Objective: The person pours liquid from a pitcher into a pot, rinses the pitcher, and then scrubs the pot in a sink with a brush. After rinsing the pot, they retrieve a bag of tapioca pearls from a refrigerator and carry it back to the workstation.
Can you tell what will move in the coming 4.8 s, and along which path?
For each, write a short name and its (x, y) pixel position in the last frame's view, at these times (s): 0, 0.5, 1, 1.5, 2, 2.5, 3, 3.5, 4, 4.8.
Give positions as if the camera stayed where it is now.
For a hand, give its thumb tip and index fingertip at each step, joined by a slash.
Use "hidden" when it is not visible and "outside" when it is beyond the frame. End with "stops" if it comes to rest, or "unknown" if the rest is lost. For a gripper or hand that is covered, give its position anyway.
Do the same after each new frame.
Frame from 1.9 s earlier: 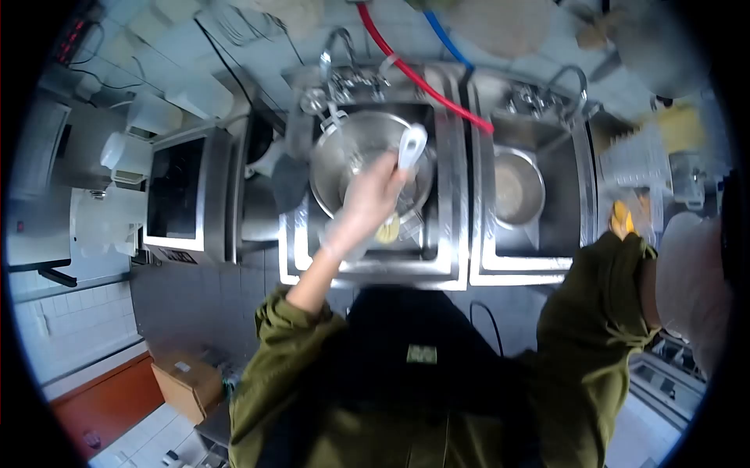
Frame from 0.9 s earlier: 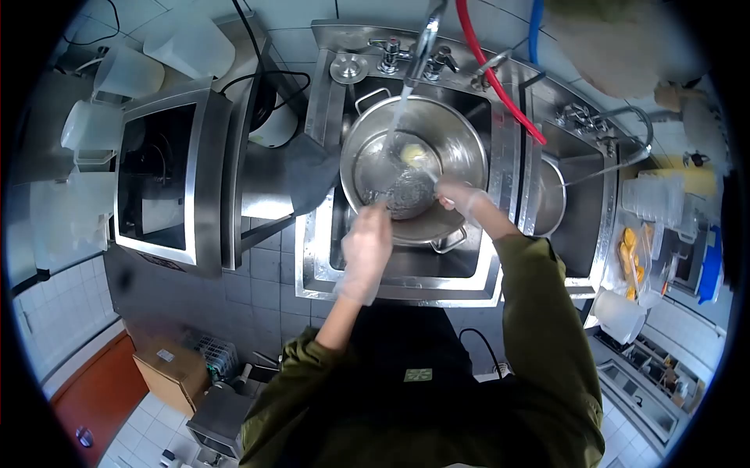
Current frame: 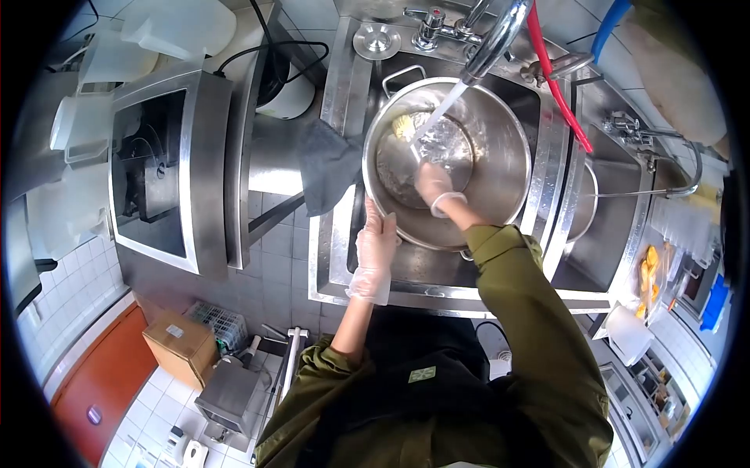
white-handled brush with yellow head: (415, 151) (421, 145) (455, 147) (461, 139) (416, 164) (420, 147) (448, 157) (442, 189) (456, 221) (546, 162)
right hand: (420, 175)/(421, 173) (422, 169)/(420, 172) (459, 165)/(459, 166) (467, 160)/(469, 160) (431, 179)/(431, 181) (438, 169)/(441, 172) (452, 179)/(454, 181) (460, 193)/(462, 195) (478, 217)/(475, 216) (597, 209)/(578, 183)

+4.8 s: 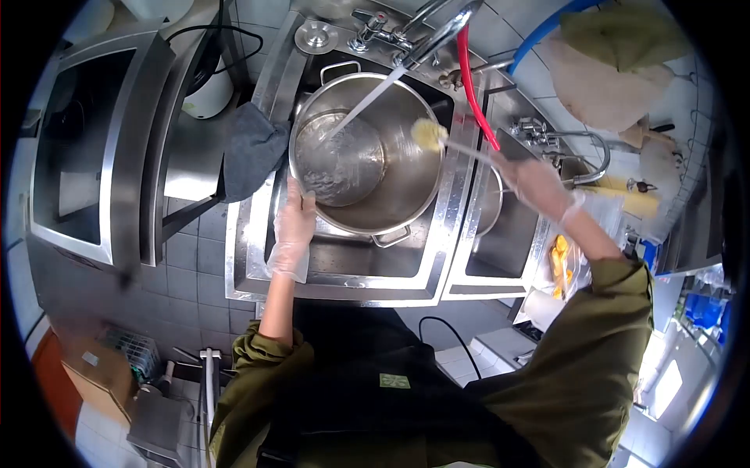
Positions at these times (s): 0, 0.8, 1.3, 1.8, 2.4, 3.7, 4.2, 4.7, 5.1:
white-handled brush with yellow head: (462, 149) (433, 151) (425, 172) (370, 130) (339, 143) (333, 183) (352, 190) (380, 183) (445, 203)
right hand: (511, 186)/(492, 165) (463, 177)/(462, 170) (452, 199)/(437, 185) (388, 151)/(385, 140) (353, 162)/(355, 164) (358, 183)/(360, 183) (371, 180)/(373, 180) (398, 180)/(398, 180) (494, 214)/(476, 193)

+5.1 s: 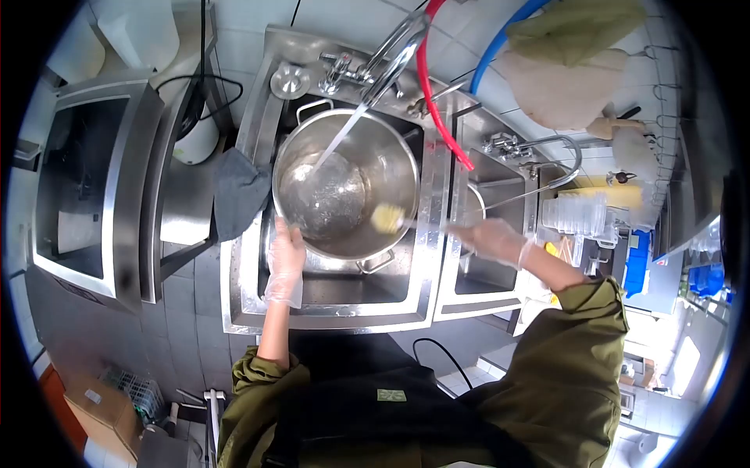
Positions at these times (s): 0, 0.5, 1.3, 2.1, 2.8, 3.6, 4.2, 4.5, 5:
white-handled brush with yellow head: (422, 226) (433, 244) (423, 242) (530, 263) (627, 160) hidden hidden hidden hidden
chrome faucet handle: (381, 86) (381, 86) (381, 86) (381, 86) (381, 86) (381, 86) (401, 92) (395, 84) (395, 84)
left hand: (296, 229)/(280, 217) (292, 237)/(271, 216) (298, 276)/(290, 258) (510, 263)/(524, 249) (548, 215)/(549, 186) (363, 135)/(353, 136) (295, 243)/(293, 234) (294, 214)/(293, 207) (310, 111)/(301, 115)
right hand: (470, 230)/(450, 212) (469, 269)/(456, 251) (444, 262)/(434, 241) (551, 298)/(549, 279) (666, 108)/(664, 102) (550, 139)/(547, 128) (399, 92)/(401, 95) (402, 110)/(405, 113) (376, 257)/(372, 257)

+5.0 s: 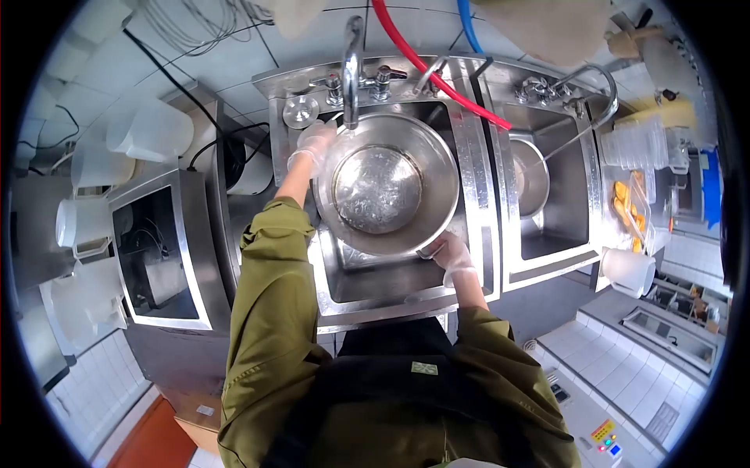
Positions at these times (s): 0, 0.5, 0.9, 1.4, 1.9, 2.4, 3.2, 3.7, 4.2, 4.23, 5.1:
large steel stockpot: (386, 185) (401, 199) (423, 239) (490, 316) (452, 401) (402, 390) (385, 343) (348, 394) (359, 368) (359, 367) (348, 332)
left hand: (331, 128)/(326, 132) (310, 130)/(321, 140) (307, 166)/(325, 177) (278, 302)/(292, 327) outside (256, 460)/(265, 464) (205, 434)/(220, 427) outside/(234, 463) (235, 424)/(244, 421) (234, 417)/(244, 414) (247, 260)/(245, 267)
right hand: (436, 240)/(432, 241) (489, 240)/(492, 252) (521, 270)/(521, 279) (591, 286)/(591, 298) (555, 267)/(557, 268) (483, 273)/(493, 277) (471, 238)/(476, 248) (411, 294)/(421, 301) (416, 289)/(418, 294) (416, 288)/(417, 292) (410, 284)/(405, 283)

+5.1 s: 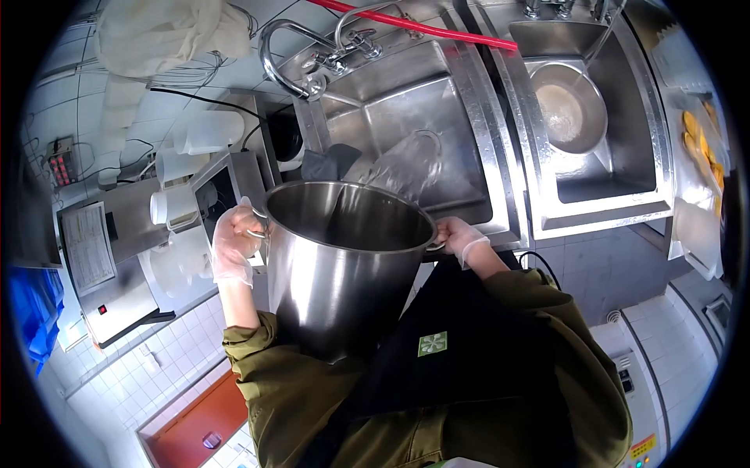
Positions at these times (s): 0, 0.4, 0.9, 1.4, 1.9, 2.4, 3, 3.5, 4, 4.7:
large steel stockpot: (345, 263) (345, 262) (343, 258) (340, 259) (350, 268) (326, 322) (195, 343) (165, 246) (175, 219) (182, 222)
left hand: (244, 205)/(238, 209) (250, 195)/(247, 193) (258, 184)/(252, 182) (255, 181)/(250, 185) (236, 222)/(238, 223) (254, 383)/(257, 381) (174, 388)/(172, 382) (132, 282)/(134, 286) (135, 249)/(136, 251) (241, 335)/(244, 338)
right hand: (437, 226)/(432, 225) (435, 227)/(431, 223) (431, 228)/(432, 227) (429, 231)/(428, 229) (433, 220)/(434, 219) (368, 272)/(366, 279) (155, 352)/(160, 357) (134, 243)/(137, 250) (152, 221)/(155, 227) (234, 293)/(240, 286)

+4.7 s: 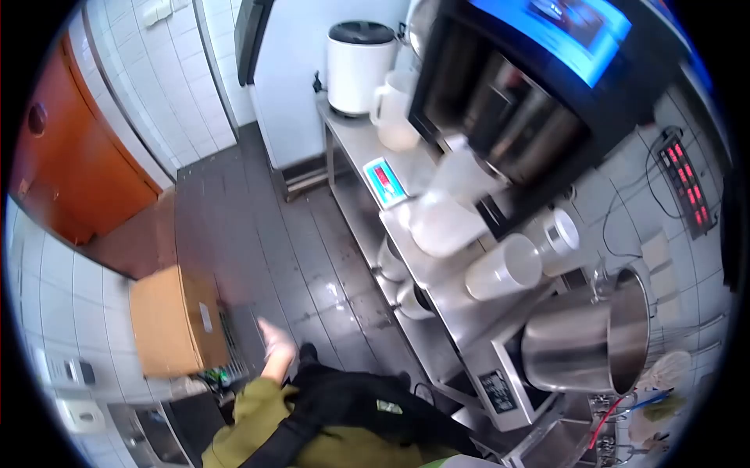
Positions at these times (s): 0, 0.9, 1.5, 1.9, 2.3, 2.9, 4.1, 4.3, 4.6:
translucent plastic pitcher: (398, 111) (406, 105) (414, 112) (411, 113) (411, 113) hidden hidden hidden hidden
black water dispenser tap lever: hidden (421, 36) (430, 50) (413, 38) hidden hidden hidden hidden hidden
left hand: (306, 336)/(288, 330) (385, 95)/(386, 93) (375, 103)/(381, 104) (349, 154)/(358, 165) (350, 344)/(363, 340) outside unknown
right hand: (508, 408)/(500, 402) (418, 57)/(426, 53) (430, 53)/(434, 55) (357, 70)/(361, 73) (321, 410)/(316, 409) outside unknown

